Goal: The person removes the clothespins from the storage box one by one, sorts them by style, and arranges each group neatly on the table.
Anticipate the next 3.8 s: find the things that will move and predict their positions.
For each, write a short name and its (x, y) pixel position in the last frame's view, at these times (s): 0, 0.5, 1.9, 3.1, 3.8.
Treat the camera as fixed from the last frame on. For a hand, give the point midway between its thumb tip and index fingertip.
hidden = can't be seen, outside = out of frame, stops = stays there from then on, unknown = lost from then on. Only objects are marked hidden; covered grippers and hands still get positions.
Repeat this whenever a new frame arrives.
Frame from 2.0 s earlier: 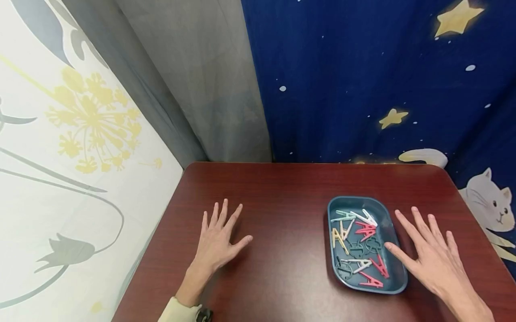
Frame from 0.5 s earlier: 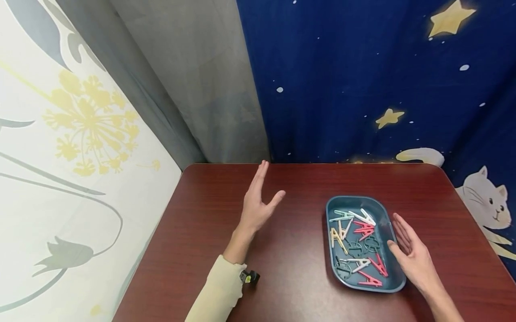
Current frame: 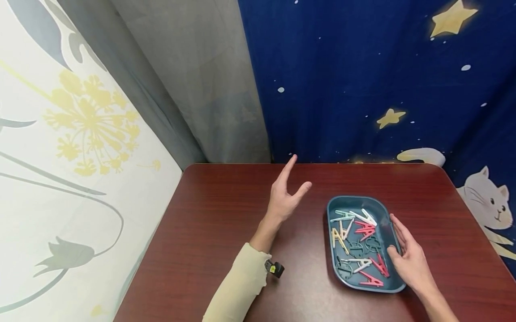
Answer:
blue plastic storage box: (366, 243) (366, 244) (363, 233) (357, 225) (356, 226)
white clothespin: (366, 217) (366, 217) (366, 217) (366, 217) (363, 206)
left hand: (299, 170) (330, 178) (358, 192) (353, 198) (355, 202)
right hand: (387, 230) (388, 230) (381, 211) (375, 205) (375, 205)

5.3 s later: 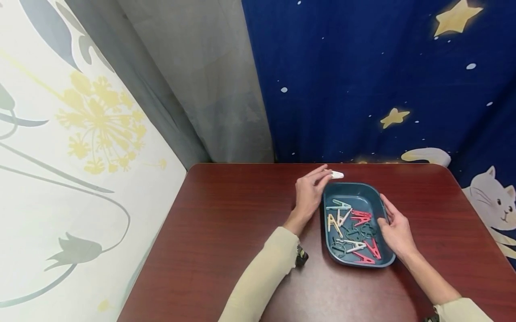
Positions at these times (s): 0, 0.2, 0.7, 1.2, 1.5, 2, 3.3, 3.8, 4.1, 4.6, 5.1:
white clothespin: (335, 175) (315, 176) (288, 189) (287, 193) stops
left hand: (328, 173) (308, 173) (281, 185) (282, 192) (282, 193) (282, 192) (342, 186) (370, 215) (372, 231) (365, 244) (364, 247)

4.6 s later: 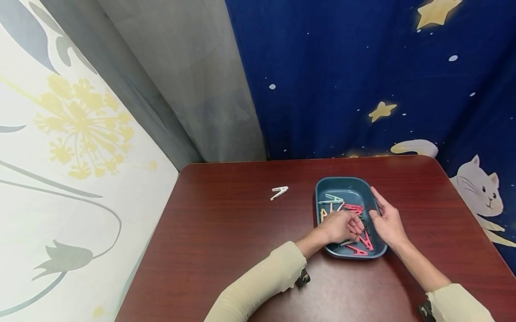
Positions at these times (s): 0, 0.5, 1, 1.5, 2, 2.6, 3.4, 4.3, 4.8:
off-white clothespin: (348, 242) (356, 238) (358, 237) (358, 234) (360, 227) (331, 197) (291, 197) (283, 223) (285, 219)
left hand: (357, 237) (356, 240) (360, 237) (363, 227) (363, 218) (333, 189) (290, 194) (286, 204) (283, 220)

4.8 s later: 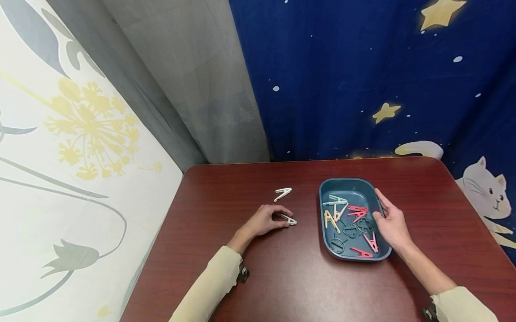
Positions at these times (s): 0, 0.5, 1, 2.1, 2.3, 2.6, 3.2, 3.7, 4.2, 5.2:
off-white clothespin: (289, 220) (286, 208) stops
mint green clothespin: (336, 200) (336, 200) (336, 200) (336, 200) (336, 200) hidden hidden hidden (346, 204) (350, 200)
left hand: (287, 221) (286, 209) (286, 206) (328, 174) (337, 177) (343, 182) (342, 189) (339, 191) (337, 198) (346, 198)

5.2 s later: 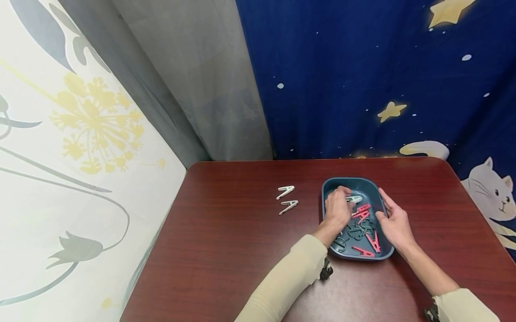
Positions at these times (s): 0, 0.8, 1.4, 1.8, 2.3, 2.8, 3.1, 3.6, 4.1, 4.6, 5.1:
mint green clothespin: (353, 199) (360, 193) (365, 189) (355, 179) (324, 177) (299, 196) (295, 208) (293, 218) stops
left hand: (349, 197) (358, 192) (363, 188) (353, 179) (321, 176) (297, 196) (293, 209) (289, 219) stops

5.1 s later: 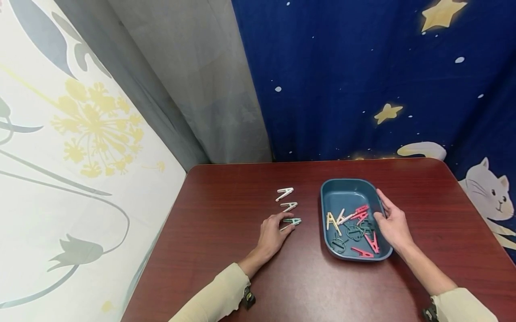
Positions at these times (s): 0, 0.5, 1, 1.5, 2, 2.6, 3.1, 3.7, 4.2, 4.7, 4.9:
yellow clothespin: (331, 221) (331, 221) (331, 221) (331, 221) hidden hidden hidden (347, 216) (351, 212) (356, 218) (358, 219)
left hand: (289, 222) (286, 219) (291, 182) (322, 179) (344, 196) (339, 209) (342, 211) (346, 216) (348, 213) (357, 214) (355, 213)

